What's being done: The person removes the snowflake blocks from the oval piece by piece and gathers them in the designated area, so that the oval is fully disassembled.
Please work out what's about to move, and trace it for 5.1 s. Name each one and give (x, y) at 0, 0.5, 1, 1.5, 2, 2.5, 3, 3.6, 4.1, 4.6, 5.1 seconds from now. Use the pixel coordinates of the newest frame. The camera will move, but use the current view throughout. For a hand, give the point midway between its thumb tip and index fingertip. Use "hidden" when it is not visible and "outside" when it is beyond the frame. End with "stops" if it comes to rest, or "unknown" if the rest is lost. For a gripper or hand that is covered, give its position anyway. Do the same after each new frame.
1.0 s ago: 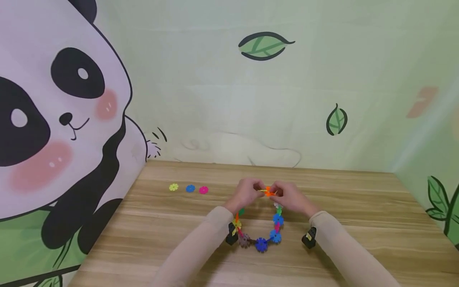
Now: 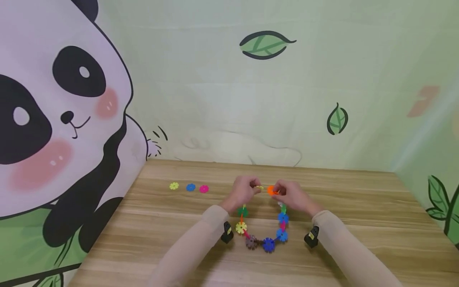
yellow snowflake block: (258, 188) (237, 179) (226, 182) (223, 187) stops
left hand: (256, 186) (236, 177) (225, 179) (222, 184) (222, 186) (221, 186) (221, 183) (243, 182) (258, 183) stops

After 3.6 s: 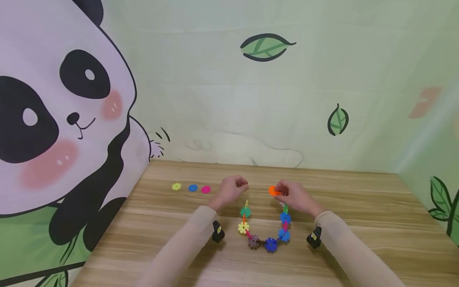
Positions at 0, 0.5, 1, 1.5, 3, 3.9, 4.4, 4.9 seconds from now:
multicolored snowflake block chain: (271, 245) (271, 245) (271, 245) (270, 246) (282, 242) (286, 240) stops
orange snowflake block: (274, 191) (272, 190) (270, 191) (268, 191) (259, 190) (256, 188) (236, 185) (227, 187)
white snowflake block: (283, 205) (282, 204) (279, 204) hidden (274, 197) stops
left hand: (244, 182) (259, 184) (261, 185) (259, 186) (257, 187) (253, 184) (235, 179) (227, 185)

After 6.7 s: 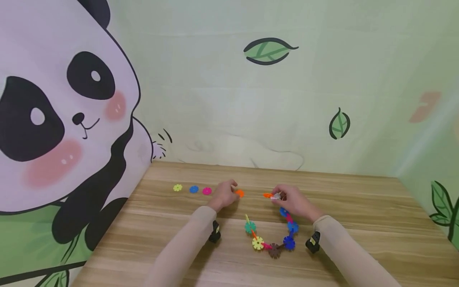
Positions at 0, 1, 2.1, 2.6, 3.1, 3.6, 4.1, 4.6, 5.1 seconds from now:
multicolored snowflake block chain: (289, 242) (289, 242) (289, 240) (293, 235) (296, 232) stops
orange snowflake block: (268, 195) (266, 196) (263, 196) (261, 195) (259, 198) (258, 197) (258, 196) (258, 196) (252, 195)
white snowflake block: (276, 197) (274, 197) (269, 197) stops
left hand: (235, 188) (255, 191) (257, 193) (255, 194) (256, 195) (256, 195) (255, 195) (254, 194) (249, 194)

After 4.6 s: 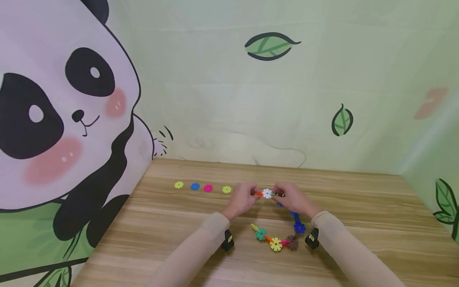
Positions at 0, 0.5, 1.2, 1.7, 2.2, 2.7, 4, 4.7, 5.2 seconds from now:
orange snowflake block: (259, 194) (253, 193) (236, 184) (248, 189) (251, 191) (252, 192) stops
left hand: (256, 192) (251, 192) (235, 183) (245, 187) (247, 188) (248, 189) (250, 181) (257, 188) (257, 191)

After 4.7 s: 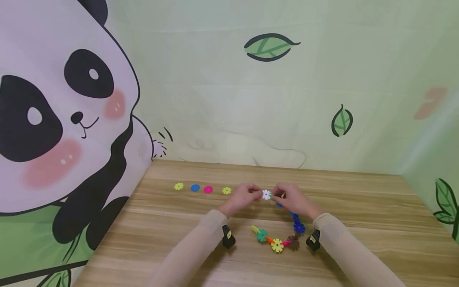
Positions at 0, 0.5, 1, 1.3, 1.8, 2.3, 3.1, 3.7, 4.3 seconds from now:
white snowflake block: (266, 195) (264, 196) (261, 196) (261, 198) (260, 199) (259, 198) (238, 195) (201, 192) (181, 196)
left hand: (257, 188) (257, 192) (259, 194) (258, 194) (256, 195) (255, 195) (236, 192) (203, 190) (184, 193)

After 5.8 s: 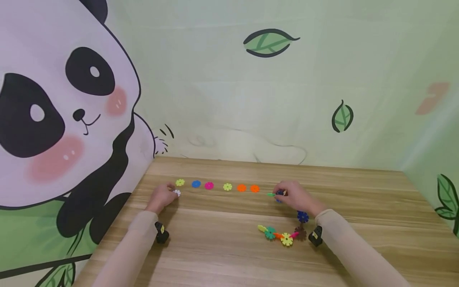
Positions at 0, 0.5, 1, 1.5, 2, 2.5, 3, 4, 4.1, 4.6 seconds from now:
left hand: (178, 187) (202, 178) (234, 184) (257, 191) stops

